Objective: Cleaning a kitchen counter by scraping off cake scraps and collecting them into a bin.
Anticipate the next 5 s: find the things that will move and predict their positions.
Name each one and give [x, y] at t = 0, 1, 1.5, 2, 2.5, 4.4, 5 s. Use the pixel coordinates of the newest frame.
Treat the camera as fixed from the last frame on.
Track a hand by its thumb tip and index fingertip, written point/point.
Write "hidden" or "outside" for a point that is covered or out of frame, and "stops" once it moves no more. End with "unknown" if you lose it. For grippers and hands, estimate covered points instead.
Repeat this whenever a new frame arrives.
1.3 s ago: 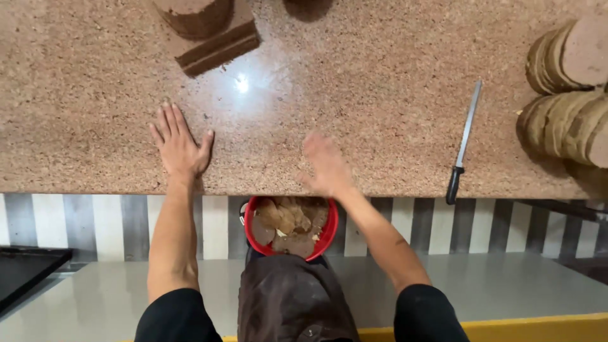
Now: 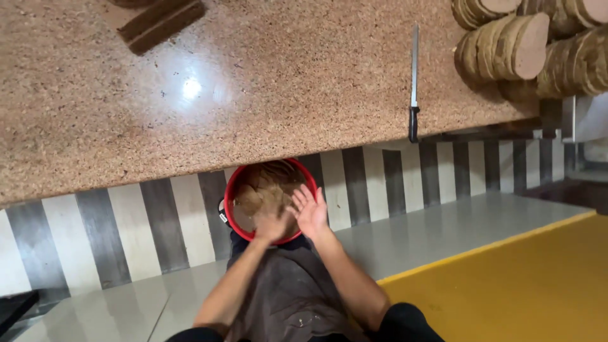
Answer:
left hand: [289, 207]/[279, 201] [210, 64]/[169, 32] [262, 99]/[242, 60] [105, 42]/[45, 21] [303, 168]/[291, 141] outside outside
right hand: [321, 188]/[297, 185] [300, 70]/[332, 50] [301, 62]/[329, 40] [303, 55]/[328, 32] [306, 54]/[330, 31] [46, 109]/[40, 65] [23, 128]/[34, 88]

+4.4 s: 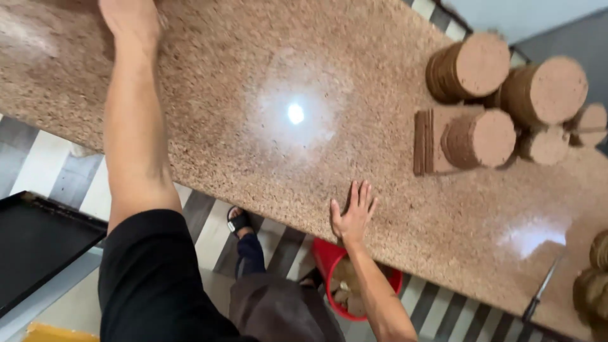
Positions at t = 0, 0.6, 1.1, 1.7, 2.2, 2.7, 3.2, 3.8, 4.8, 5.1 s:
red and white swing-top bin lid: hidden [197, 92] [350, 320] [410, 301] [429, 295] [427, 289] outside stops
left hand: [134, 4]/[149, 15] [208, 143]/[203, 135] [292, 310]/[287, 301] [373, 277]/[364, 280] [409, 277]/[398, 269] [392, 303]/[384, 301] outside [331, 328]/[327, 326] [108, 270]/[109, 269] [50, 245]/[52, 244]
right hand: [332, 199]/[356, 178] [316, 204]/[339, 185] outside/[404, 315] [412, 326]/[409, 308] outside/[518, 332] [496, 304]/[493, 293] [485, 257]/[493, 232] [469, 240]/[483, 221] [196, 182]/[201, 151] [167, 126]/[184, 96]

